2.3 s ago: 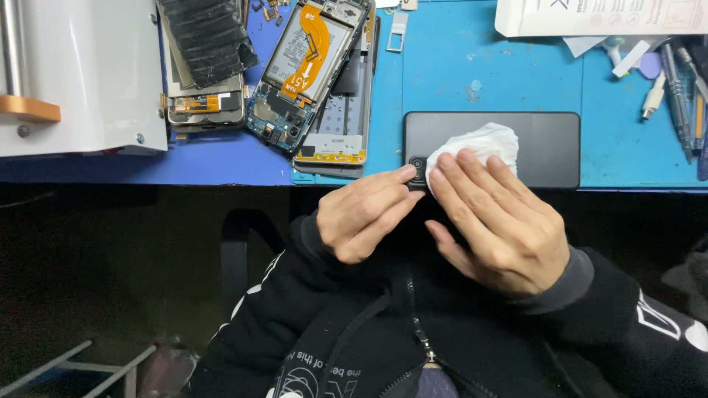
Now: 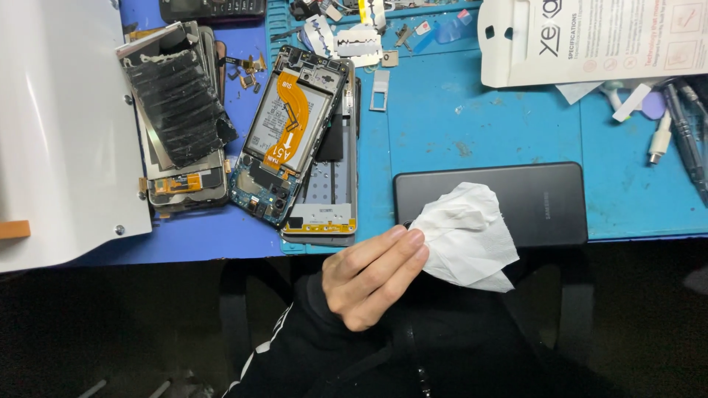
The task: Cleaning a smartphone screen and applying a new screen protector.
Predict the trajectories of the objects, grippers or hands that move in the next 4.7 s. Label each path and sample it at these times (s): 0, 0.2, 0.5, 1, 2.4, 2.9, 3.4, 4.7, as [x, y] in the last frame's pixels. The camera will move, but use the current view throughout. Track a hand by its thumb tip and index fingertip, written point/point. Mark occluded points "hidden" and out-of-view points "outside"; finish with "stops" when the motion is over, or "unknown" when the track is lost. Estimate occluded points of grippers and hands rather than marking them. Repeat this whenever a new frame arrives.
white cleaning wipe: [464, 234] [457, 239] [456, 226] [438, 194] [573, 224] [460, 232] [620, 192] [606, 165]
left hand: [415, 248]/[424, 243] [409, 253]/[419, 244] [405, 262]/[408, 258] [411, 263]/[374, 309] [385, 270]/[375, 306] [402, 274]/[395, 296] [420, 255]/[448, 243] [456, 257]/[458, 162]

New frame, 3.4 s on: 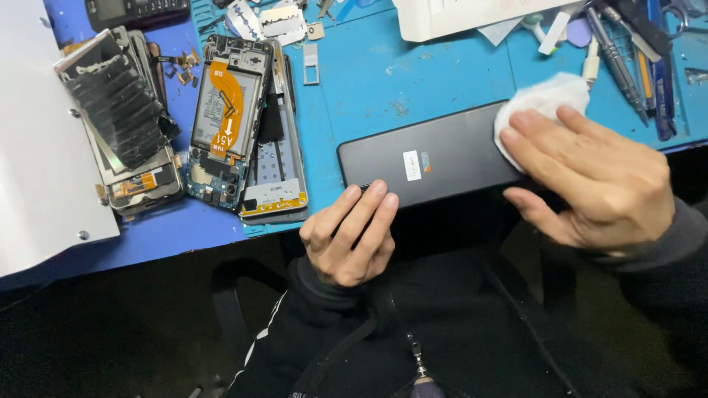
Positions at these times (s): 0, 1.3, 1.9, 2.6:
dark gray smartphone: [431, 155] [438, 145] [455, 149] [429, 115]
white cleaning wipe: [542, 114] [515, 87] [518, 102] [526, 79]
left hand: [374, 213]/[393, 194] [404, 207]/[377, 110] [414, 206]/[397, 119] [352, 153]/[340, 115]
right hand: [506, 181]/[500, 134] [500, 140]/[489, 101] [524, 111]/[514, 71] [543, 74]/[527, 52]

